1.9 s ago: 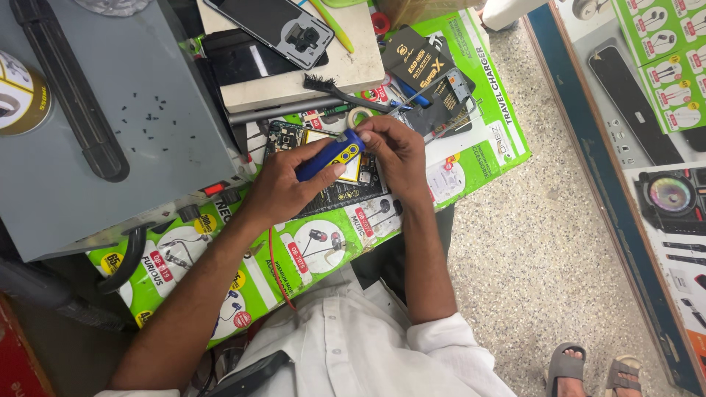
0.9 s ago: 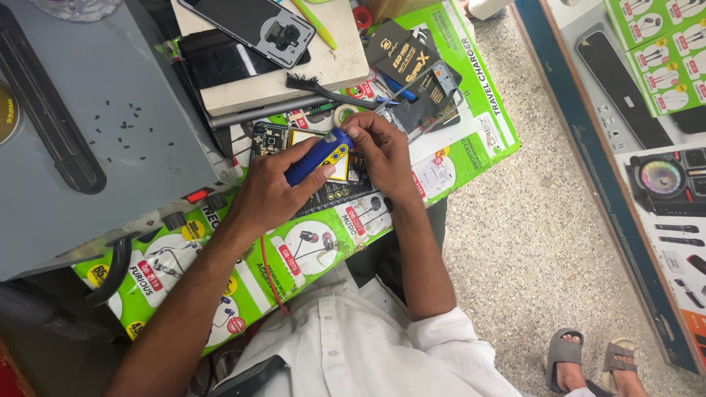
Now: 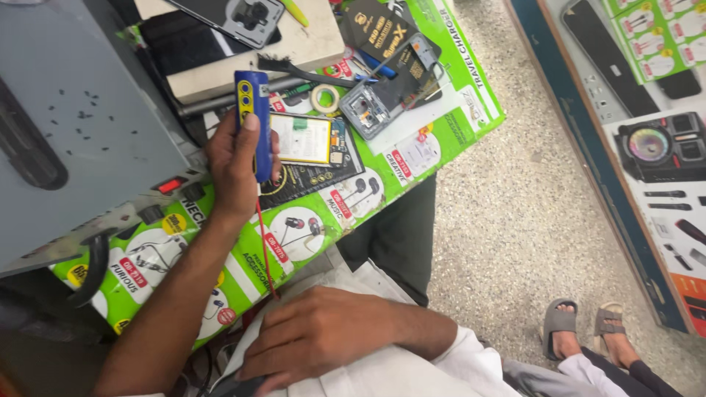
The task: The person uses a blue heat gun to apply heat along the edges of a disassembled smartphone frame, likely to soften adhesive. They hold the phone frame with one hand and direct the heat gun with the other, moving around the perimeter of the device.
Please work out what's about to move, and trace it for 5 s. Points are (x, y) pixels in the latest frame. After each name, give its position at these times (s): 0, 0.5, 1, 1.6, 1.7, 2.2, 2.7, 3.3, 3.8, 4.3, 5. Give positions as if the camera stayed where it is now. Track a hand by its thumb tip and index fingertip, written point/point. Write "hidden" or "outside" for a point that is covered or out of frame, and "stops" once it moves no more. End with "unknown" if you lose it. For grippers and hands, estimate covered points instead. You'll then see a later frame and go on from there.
blue and yellow handheld tool with red cord: (254, 124) (255, 124) (260, 130) (274, 126) (286, 132) (301, 140) (300, 143) (303, 143) (304, 146) stops
black smartphone: (235, 384) (410, 206) (377, 154) (351, 154) (342, 150) (342, 150) hidden hidden hidden hidden hidden
gray disassembled phone frame: (389, 87) (389, 87) (374, 71) (378, 76) stops
left hand: (249, 118)/(266, 118) (256, 116)/(267, 114) (265, 127)/(275, 119) (288, 133)/(274, 113) (298, 144)/(282, 120) (310, 156)/(293, 118) (311, 161)/(295, 117) (311, 162)/(296, 118) (312, 164)/(298, 118) (309, 155)/(306, 134) (304, 155)/(312, 142)
right hand: outside/(245, 377) (425, 148)/(416, 144) (381, 100)/(391, 95) (378, 111)/(381, 98) (359, 110)/(354, 99) (332, 116)/(321, 108) (328, 125)/(326, 109) (329, 124)/(327, 107) (335, 120)/(332, 113) (333, 128)/(330, 112) (334, 130)/(331, 110)

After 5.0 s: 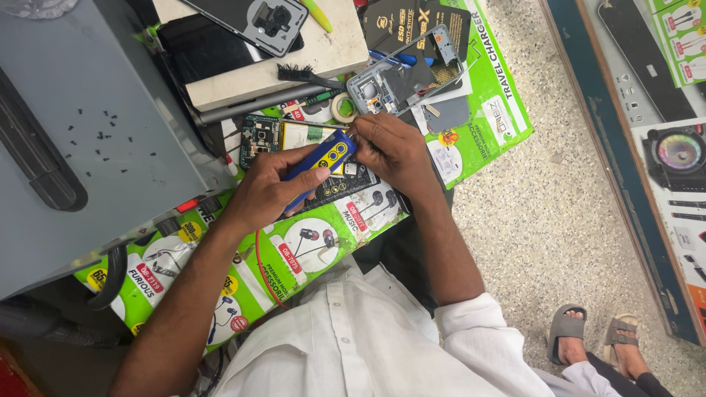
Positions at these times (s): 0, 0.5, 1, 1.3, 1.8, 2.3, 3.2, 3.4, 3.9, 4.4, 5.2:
blue and yellow handheld tool with red cord: (320, 163) (320, 165) (321, 168) (322, 167) (322, 168) (321, 167) (315, 177) stops
left hand: (325, 173)/(333, 154) (324, 171)/(335, 158) (326, 175)/(333, 158) (325, 172)/(336, 160) (328, 176)/(334, 156) (327, 173)/(336, 155) (305, 158)/(338, 178) (306, 151)/(345, 179) (305, 145)/(345, 170) (299, 148)/(339, 159) (304, 149)/(340, 155)

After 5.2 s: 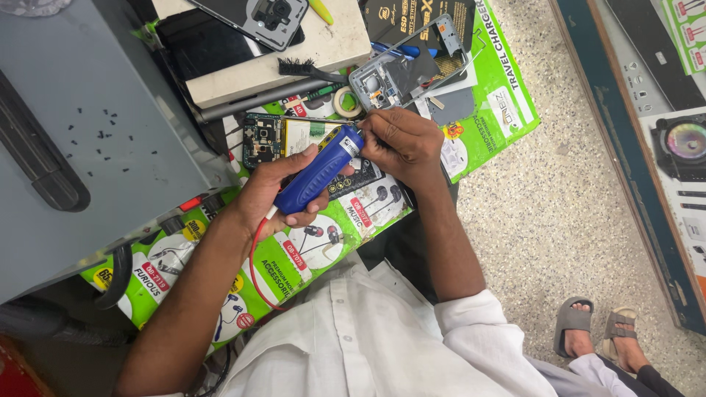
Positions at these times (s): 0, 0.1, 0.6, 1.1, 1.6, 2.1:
left hand: (308, 146)/(344, 151) (308, 147)/(342, 152) (309, 145)/(343, 170) (307, 142)/(332, 168) (313, 153)/(326, 176) (313, 150)/(326, 173)
right hand: (365, 131)/(365, 121) (366, 129)/(366, 119) (364, 129)/(366, 119) (391, 112)/(392, 104) (364, 134)/(361, 123) (364, 131)/(362, 118)

